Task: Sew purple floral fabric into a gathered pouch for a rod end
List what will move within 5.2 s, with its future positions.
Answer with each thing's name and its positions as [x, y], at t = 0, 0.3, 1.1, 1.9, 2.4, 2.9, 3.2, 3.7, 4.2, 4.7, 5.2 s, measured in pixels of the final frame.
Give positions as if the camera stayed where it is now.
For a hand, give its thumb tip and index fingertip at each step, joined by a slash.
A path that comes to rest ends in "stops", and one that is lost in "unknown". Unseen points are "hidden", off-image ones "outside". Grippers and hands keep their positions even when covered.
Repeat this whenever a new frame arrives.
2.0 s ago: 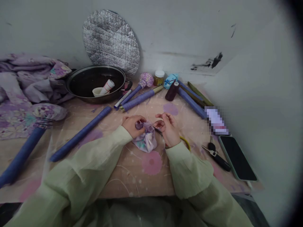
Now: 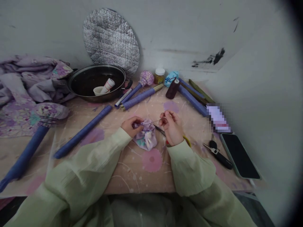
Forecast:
sewing needle with dark thread: [162, 118] [162, 118] [162, 120] [168, 120] [169, 119] [171, 120] [171, 120] [172, 120] [173, 119] [174, 118] [179, 114]
left hand: [143, 127]/[143, 122] [143, 128]/[143, 123] [141, 126]/[143, 125] [141, 130]/[141, 126] [139, 131]/[140, 125] [138, 132]/[139, 126] [138, 132]/[139, 126] [140, 134]/[139, 127] [140, 134]/[139, 127] [138, 129]/[138, 128] [146, 126]/[149, 125]
right hand: [166, 112]/[166, 115] [167, 112]/[167, 115] [166, 113]/[166, 117] [173, 110]/[174, 115] [175, 110]/[175, 115] [177, 109]/[177, 116] [177, 109]/[177, 116] [177, 110]/[178, 115] [178, 109]/[179, 115] [180, 109]/[182, 113] [191, 104]/[190, 107]

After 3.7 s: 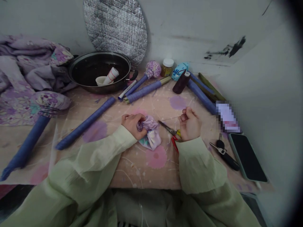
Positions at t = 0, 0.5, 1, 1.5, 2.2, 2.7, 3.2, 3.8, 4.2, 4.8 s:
red and yellow handled scissors: [173, 132] [173, 132] [173, 132] [173, 132] [173, 132] [177, 137] [197, 147] [181, 135] [177, 127] [170, 125]
sewing needle with dark thread: [180, 116] [181, 116] [182, 114] [189, 110] [161, 117] [161, 118] [160, 117] stops
left hand: [145, 130]/[144, 121] [144, 129]/[143, 122] [143, 124]/[143, 123] [152, 122]/[154, 121] [163, 115]/[159, 118] stops
right hand: [187, 106]/[187, 111] [188, 105]/[189, 111] [190, 105]/[192, 110] [205, 100]/[204, 103] [181, 129]/[182, 125] [186, 147]/[185, 143] [194, 161]/[193, 149] [184, 143]/[180, 133] [181, 132]/[178, 128] [175, 129]/[169, 125]

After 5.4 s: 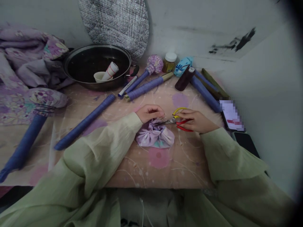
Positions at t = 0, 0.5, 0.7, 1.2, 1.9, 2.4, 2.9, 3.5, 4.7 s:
red and yellow handled scissors: [173, 120] [170, 120] [168, 121] [167, 121] [167, 120] [179, 122] [181, 118] hidden [209, 133]
sewing needle with dark thread: [164, 113] [164, 114] [164, 114] [164, 114] [164, 115] [158, 106] [153, 87] [147, 103] [153, 107]
left hand: [167, 115]/[163, 117] [167, 114]/[163, 118] [167, 115]/[163, 118] [167, 115]/[164, 118] [167, 114]/[163, 118] [158, 100]/[156, 105] [149, 82]/[148, 91] [154, 90]/[155, 95] [152, 97]/[157, 99]
right hand: [179, 125]/[173, 119] [176, 124]/[170, 119] [174, 124]/[168, 119] [173, 124]/[168, 119] [171, 124]/[168, 120] [184, 125]/[178, 120] [185, 123]/[184, 120] [156, 119]/[137, 117] [158, 110]/[151, 100]

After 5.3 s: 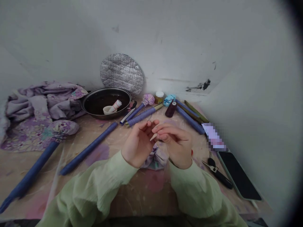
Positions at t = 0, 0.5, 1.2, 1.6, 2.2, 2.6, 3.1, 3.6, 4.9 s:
sewing needle with dark thread: [154, 129] [154, 129] [156, 131] [154, 130] [151, 135] [151, 136] [150, 134] [151, 135] [153, 135]
left hand: [147, 123]/[149, 126] [152, 122]/[152, 128] [155, 130]/[159, 133] [154, 128]/[157, 130] [150, 136]/[156, 136] [150, 135]/[151, 140] [147, 132]/[147, 135] [146, 129]/[149, 129] [151, 135]/[150, 138]
right hand: [159, 135]/[157, 135] [158, 132]/[161, 128] [149, 136]/[147, 140] [149, 135]/[149, 138] [151, 135]/[153, 139] [152, 136]/[152, 139] [152, 135]/[153, 138] [153, 135]/[152, 137] [160, 133]/[157, 138]

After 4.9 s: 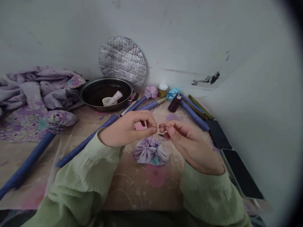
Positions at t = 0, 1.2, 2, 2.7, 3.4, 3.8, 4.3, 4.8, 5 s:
sewing needle with dark thread: [159, 131] [150, 127] [149, 129] [153, 121] [164, 134] [166, 133] [169, 125] [171, 129] [170, 128]
left hand: [156, 130]/[155, 133] [148, 125]/[145, 130] [149, 127]/[146, 132] [145, 121]/[139, 126] [164, 136]/[165, 133] [167, 137]/[163, 140] [167, 132]/[164, 135] [169, 134]/[167, 136] [170, 135]/[168, 137]
right hand: [168, 128]/[163, 133] [227, 134]/[228, 126] [150, 138]/[147, 136] [178, 122]/[175, 128] [163, 130]/[163, 138] [166, 130]/[168, 140] [181, 118]/[175, 118] [173, 127]/[174, 127] [187, 118]/[174, 124]

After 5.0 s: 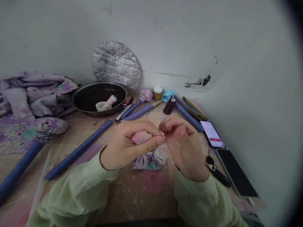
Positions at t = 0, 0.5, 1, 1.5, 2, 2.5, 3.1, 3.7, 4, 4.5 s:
sewing needle with dark thread: [163, 135] [161, 133] [160, 132] [160, 132] [158, 131] [150, 134] [149, 133] [146, 126] [157, 129] [157, 128]
left hand: [163, 142]/[161, 144] [163, 140]/[159, 141] [161, 140]/[159, 140] [164, 140]/[162, 140] [157, 130]/[154, 135] [149, 124]/[148, 119] [152, 128]/[154, 119] [145, 115]/[148, 118] [158, 133]/[156, 133] [158, 129]/[156, 133]
right hand: [179, 125]/[167, 130] [165, 131]/[163, 131] [165, 134]/[163, 129] [165, 133]/[166, 131] [176, 129]/[172, 131] [154, 133]/[157, 132] [144, 138]/[143, 143] [150, 131]/[147, 136] [158, 125]/[154, 128] [160, 127]/[158, 129]

